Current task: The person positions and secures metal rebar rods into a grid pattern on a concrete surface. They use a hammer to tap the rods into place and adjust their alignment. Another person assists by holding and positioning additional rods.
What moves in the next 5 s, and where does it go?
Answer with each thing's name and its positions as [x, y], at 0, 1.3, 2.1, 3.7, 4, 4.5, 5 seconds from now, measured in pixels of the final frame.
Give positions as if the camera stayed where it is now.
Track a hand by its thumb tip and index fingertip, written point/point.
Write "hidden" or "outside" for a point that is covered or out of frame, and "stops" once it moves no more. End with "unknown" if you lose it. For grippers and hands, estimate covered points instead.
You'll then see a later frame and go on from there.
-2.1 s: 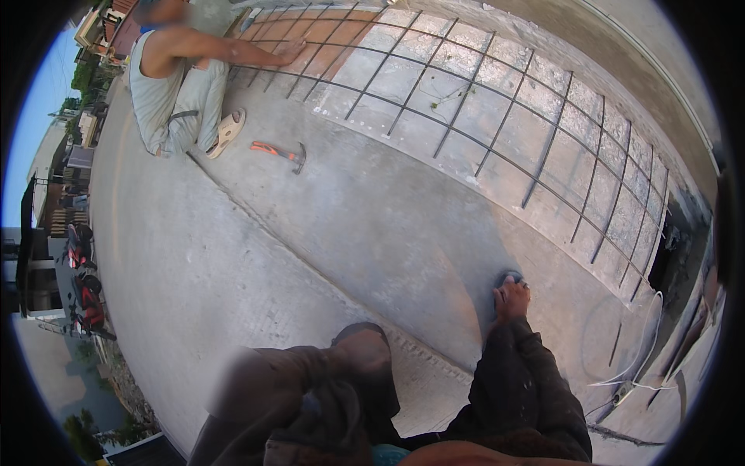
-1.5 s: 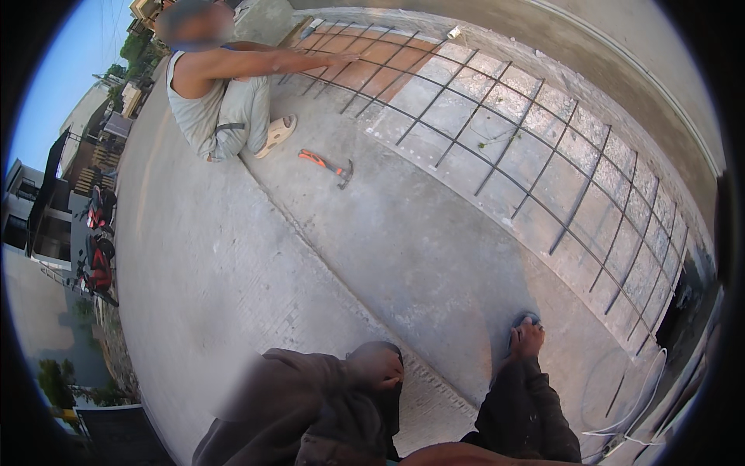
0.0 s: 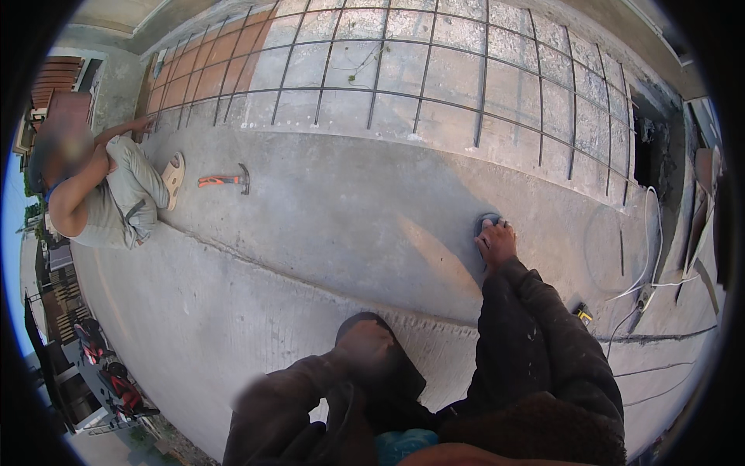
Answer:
thin green vine sprig: [368, 58] [368, 58] [368, 58] [368, 58] [368, 58] [427, 64] [355, 242]
left hand: [385, 349]/[388, 345] [387, 347]/[391, 343] [387, 350]/[386, 348] [385, 312]/[390, 307] [393, 94]/[390, 86] [402, 118]/[413, 109] [301, 314]/[296, 301]
right hand: [476, 241]/[484, 238] [480, 239]/[485, 238] [475, 244]/[481, 234] [473, 250]/[479, 244] [477, 251]/[480, 243] [478, 254]/[483, 254] [486, 240]/[489, 235]

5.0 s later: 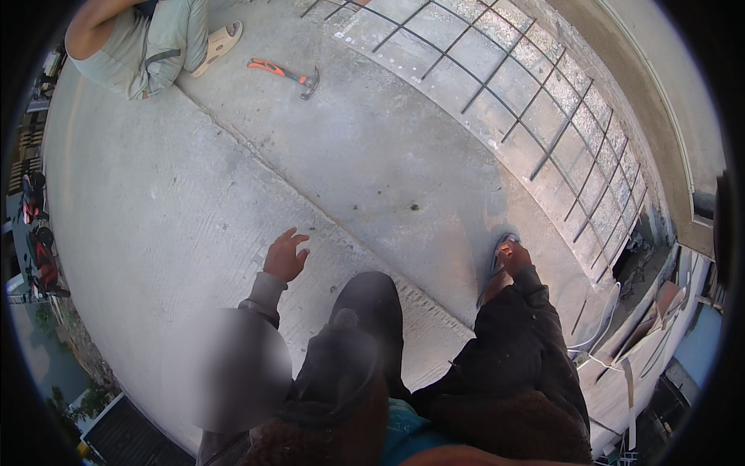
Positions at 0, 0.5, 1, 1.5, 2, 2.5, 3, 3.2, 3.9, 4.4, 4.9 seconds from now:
claw hammer with orange handle: [285, 73] [285, 73] [260, 80] [376, 157] [550, 203] [608, 260] [579, 334] [579, 308] [566, 303] [564, 312] [536, 297]
left hand: [306, 252]/[304, 237] [310, 103]/[291, 96] [288, 105]/[273, 96] [350, 168]/[350, 151] [530, 142]/[500, 152] outside outside outside outside outside outside
right hand: [497, 253]/[500, 250] [477, 349]/[488, 318] [519, 312]/[521, 282] [528, 210]/[530, 190] [498, 247]/[496, 230] [565, 291]/[564, 297] [548, 349]/[547, 352] [552, 326]/[553, 329] [546, 326]/[549, 331] [549, 336]/[550, 334] [524, 333]/[526, 333]

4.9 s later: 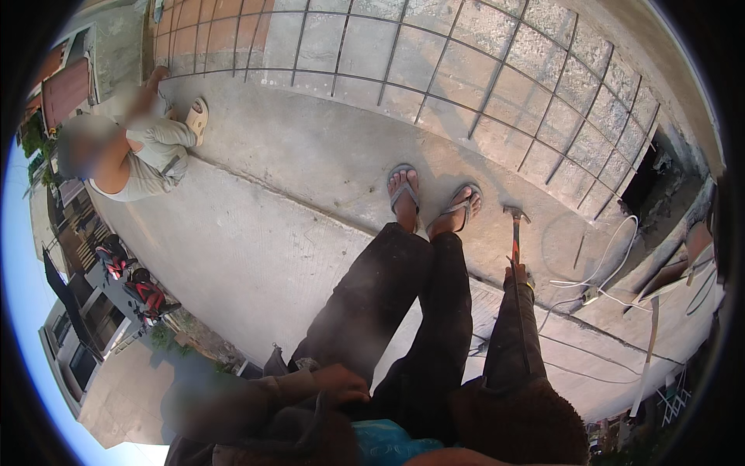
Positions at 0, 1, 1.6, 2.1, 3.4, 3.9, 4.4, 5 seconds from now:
claw hammer with orange handle: [516, 240] [471, 219] stops
long steel rebar rod: [384, 82] [337, 103] [295, 108] [285, 113] stops
long steel rebar rod: [400, 23] [400, 23] [400, 23] [370, 11] [318, 14] outside outside [325, 77]
left hand: [366, 401]/[366, 398] [268, 219]/[279, 220] [267, 220]/[277, 216] [241, 135]/[249, 135] [221, 50]/[229, 41] [189, 39]/[194, 29] [202, 50]/[207, 42] [228, 69]/[234, 64]
right hand: [511, 270]/[515, 270] [390, 118]/[386, 112] [384, 140]/[382, 132] [418, 35]/[425, 27] [565, 201]/[585, 223] unknown

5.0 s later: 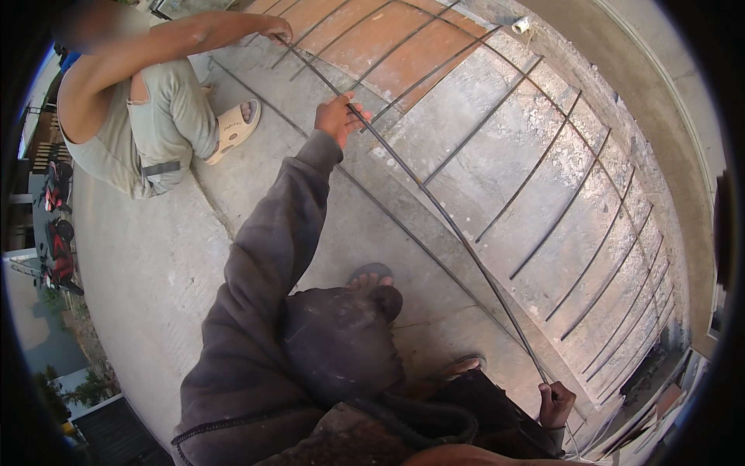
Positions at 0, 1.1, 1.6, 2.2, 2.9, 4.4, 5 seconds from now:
long steel rebar rod: [428, 196] [410, 203] [436, 211] [394, 233] [394, 231] [388, 222] [389, 225]
left hand: [349, 95]/[353, 95] [334, 101]/[342, 107] [356, 113]/[364, 116] [321, 137]/[325, 139] [321, 141]/[320, 140] [321, 141]/[310, 135] [325, 142]/[315, 135]
right hand: [543, 385]/[546, 397] [546, 414]/[554, 416] [569, 421]/[570, 425] [503, 380]/[508, 391] [488, 348]/[492, 352] [473, 335]/[477, 330] [471, 336]/[474, 330]

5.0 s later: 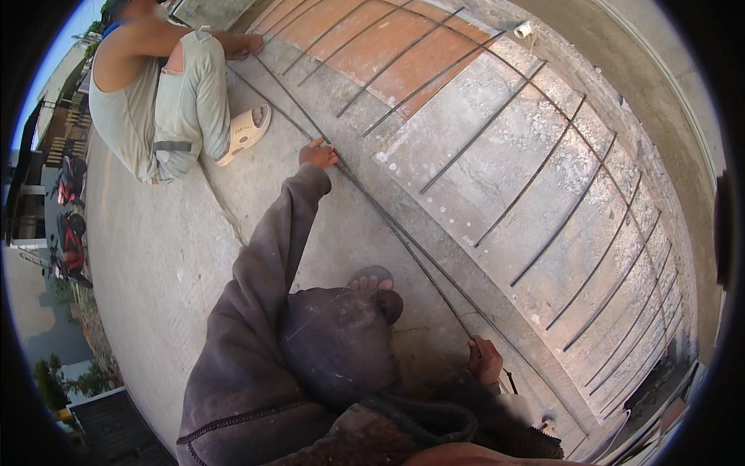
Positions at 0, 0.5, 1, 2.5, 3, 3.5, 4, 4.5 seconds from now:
long steel rebar rod: [393, 230] [403, 218] stops
left hand: [334, 146]/[325, 140] [338, 141]/[332, 134] [340, 140]/[334, 134] [331, 130]/[326, 125] [337, 128]/[334, 123] stops
right hand: [471, 344]/[475, 337] [487, 338]/[491, 332] [487, 338]/[491, 332] [490, 343]/[494, 335] [488, 338]/[492, 331] [477, 341]/[481, 334] [487, 341]/[489, 334] [488, 341]/[491, 334]

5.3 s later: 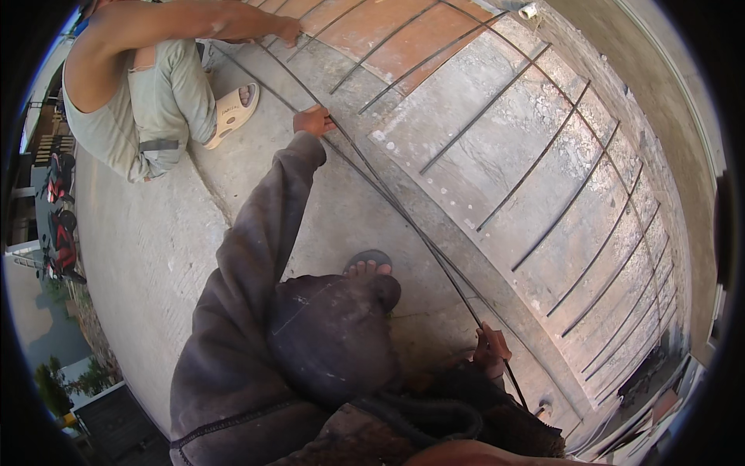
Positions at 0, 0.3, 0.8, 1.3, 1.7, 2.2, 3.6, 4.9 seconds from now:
long steel rebar rod: [397, 203] [396, 206] [400, 204] [399, 203] [398, 203] [404, 198] [395, 188] [402, 188]
right hand: [480, 332]/[484, 324] [474, 331]/[478, 323] [479, 328]/[483, 320] [483, 331]/[485, 325] [485, 336]/[485, 329] [487, 336]/[492, 329] [502, 339]/[504, 334] [508, 340]/[512, 333]

